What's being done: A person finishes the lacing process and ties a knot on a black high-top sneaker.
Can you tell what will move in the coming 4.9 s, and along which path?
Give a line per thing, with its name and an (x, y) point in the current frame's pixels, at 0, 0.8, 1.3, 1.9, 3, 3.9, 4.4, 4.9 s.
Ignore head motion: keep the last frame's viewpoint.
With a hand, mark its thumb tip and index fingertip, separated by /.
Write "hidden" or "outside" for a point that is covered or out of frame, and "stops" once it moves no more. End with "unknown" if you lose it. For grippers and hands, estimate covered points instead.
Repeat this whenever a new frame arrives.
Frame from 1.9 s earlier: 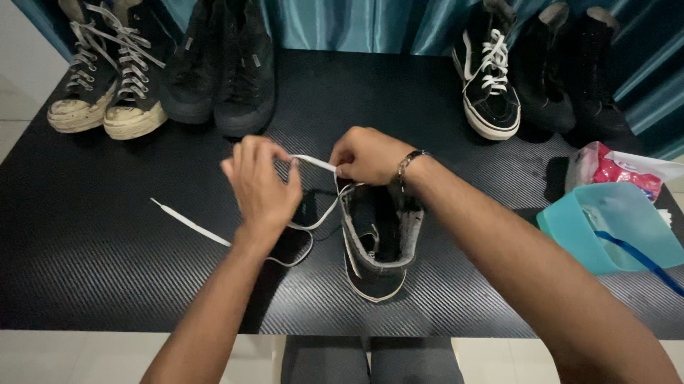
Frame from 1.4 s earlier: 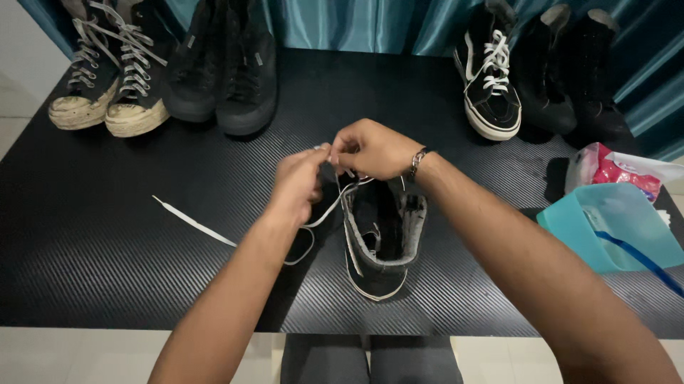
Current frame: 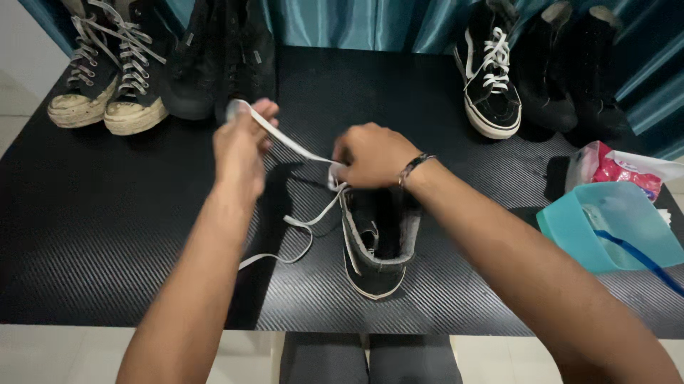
white shoelace: (310, 156) (328, 181) (298, 137) (342, 172) (363, 169) (300, 179) stops
left hand: (244, 108)/(267, 102) (281, 100)/(299, 96) (257, 88)/(276, 81) (349, 117)/(357, 113) (377, 135)/(377, 125) (380, 170)/(376, 172) (383, 168)/(378, 180) (383, 180)/(386, 186)
right hand: (334, 175)/(334, 165) (308, 145)/(311, 151) (310, 147)/(316, 163) (404, 186)/(413, 197) (372, 145)/(370, 146) (407, 189)/(399, 192) stops

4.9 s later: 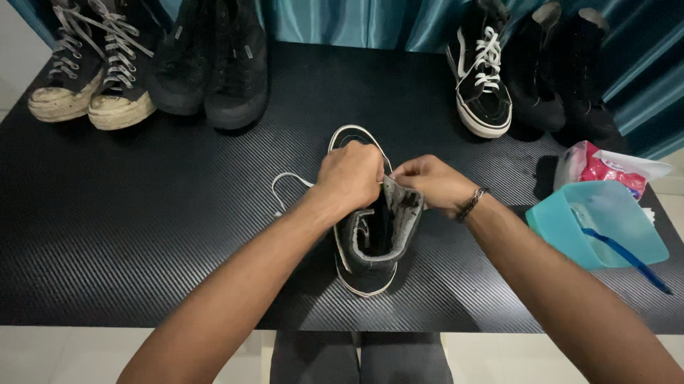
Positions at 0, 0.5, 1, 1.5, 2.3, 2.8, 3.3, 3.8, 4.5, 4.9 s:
white shoelace: (293, 176) (404, 184) (288, 179) (314, 207) (317, 204) (403, 186) (322, 205) (404, 185) (404, 187) (383, 173)
right hand: (395, 183)/(390, 189) (429, 183)/(426, 193) (397, 176)/(397, 191) (393, 180)/(390, 190) (393, 174)/(392, 183) (442, 189)/(447, 207) (390, 183)/(392, 193) (456, 195)/(461, 205) (437, 192)/(446, 201) (397, 176)/(397, 181)

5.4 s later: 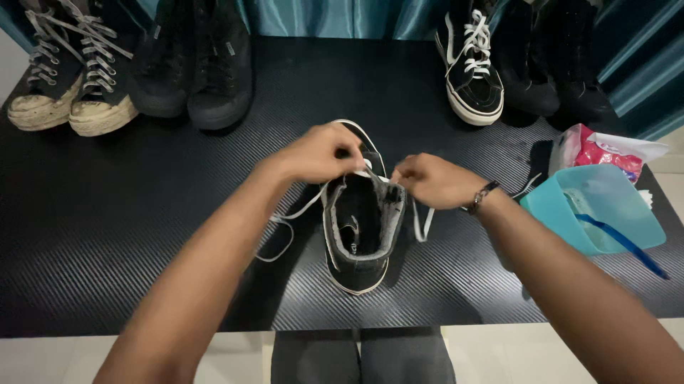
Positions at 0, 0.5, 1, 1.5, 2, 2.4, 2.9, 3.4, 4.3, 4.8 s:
white shoelace: (366, 171) (351, 166) (349, 166) (350, 167) (354, 169) (358, 163) (370, 165) (382, 163) (339, 168) (336, 166)
left hand: (362, 165)/(361, 165) (329, 186)/(327, 186) (323, 188)/(320, 180) (317, 187)/(319, 181) (329, 160)/(328, 153) (399, 122)/(395, 123) (412, 107)/(410, 113) (392, 115)/(389, 124) (331, 191)/(325, 184) (328, 191)/(335, 180)
right hand: (394, 177)/(394, 193) (378, 182)/(384, 187) (382, 191)/(388, 188) (403, 181)/(406, 193) (442, 110)/(451, 147) (424, 106)/(432, 142) (441, 108)/(464, 149) (458, 111)/(471, 143) (349, 166)/(337, 165) (337, 180)/(346, 175)

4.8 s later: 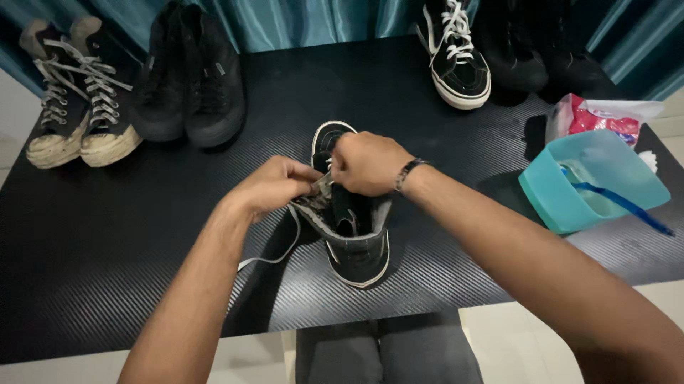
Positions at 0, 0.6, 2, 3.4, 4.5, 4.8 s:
white shoelace: (328, 165) (294, 226) (314, 184) (293, 238) (324, 173) (296, 195)
left hand: (323, 190)/(330, 179) (314, 188)/(326, 178) (298, 194)/(309, 189) (299, 200)/(305, 184) (305, 199)/(310, 194) (275, 210)/(277, 214)
right hand: (331, 179)/(340, 173) (328, 174)/(331, 180) (324, 175)/(332, 188) (326, 174)/(336, 184) (325, 179)/(339, 191) (330, 180)/(342, 191)

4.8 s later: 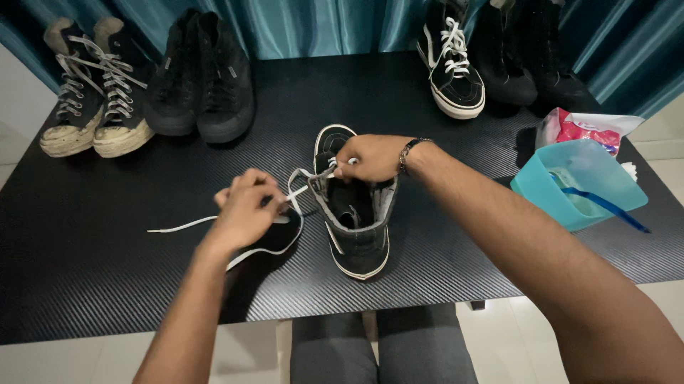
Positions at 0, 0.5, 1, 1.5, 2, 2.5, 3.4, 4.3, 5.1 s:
white shoelace: (302, 188) (338, 166) (341, 166) (342, 167) (316, 162) (313, 145) (332, 151) (300, 139) (333, 162)
left hand: (281, 202)/(283, 206) (313, 190)/(319, 181) (313, 164)/(313, 177) (309, 186)/(307, 201) (306, 150)/(306, 163) (229, 105)/(232, 120) (296, 93)/(312, 102) (107, 43)/(112, 20) (337, 94)/(346, 103)
right hand: (336, 173)/(347, 185) (352, 172)/(358, 166) (364, 176)/(359, 155) (363, 177)/(360, 162) (319, 150)/(313, 165) (332, 150)/(330, 163) (311, 128)/(307, 136) (333, 156)/(330, 169) (371, 176)/(375, 179)

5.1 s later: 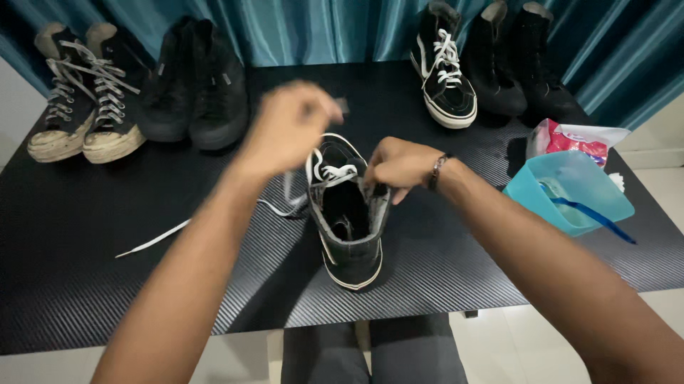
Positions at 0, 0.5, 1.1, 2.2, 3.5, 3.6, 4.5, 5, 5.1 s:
white shoelace: (326, 172) (351, 172) (353, 172) (235, 208) (305, 198) (304, 199) (353, 174) stops
left hand: (329, 104)/(339, 113) (343, 175)/(336, 181) (346, 176)/(337, 180) (354, 179)/(348, 176) (361, 179)/(359, 187) (366, 175)/(363, 187) (352, 174)/(348, 179) (350, 174)/(338, 186) (350, 175)/(338, 183)
right hand: (364, 185)/(368, 188) (375, 185)/(369, 192) (376, 187)/(366, 190) (367, 179)/(366, 186) (420, 178)/(425, 181) (385, 173)/(380, 171) (392, 177)/(366, 175) (410, 187)/(412, 194) (423, 186)/(429, 191)

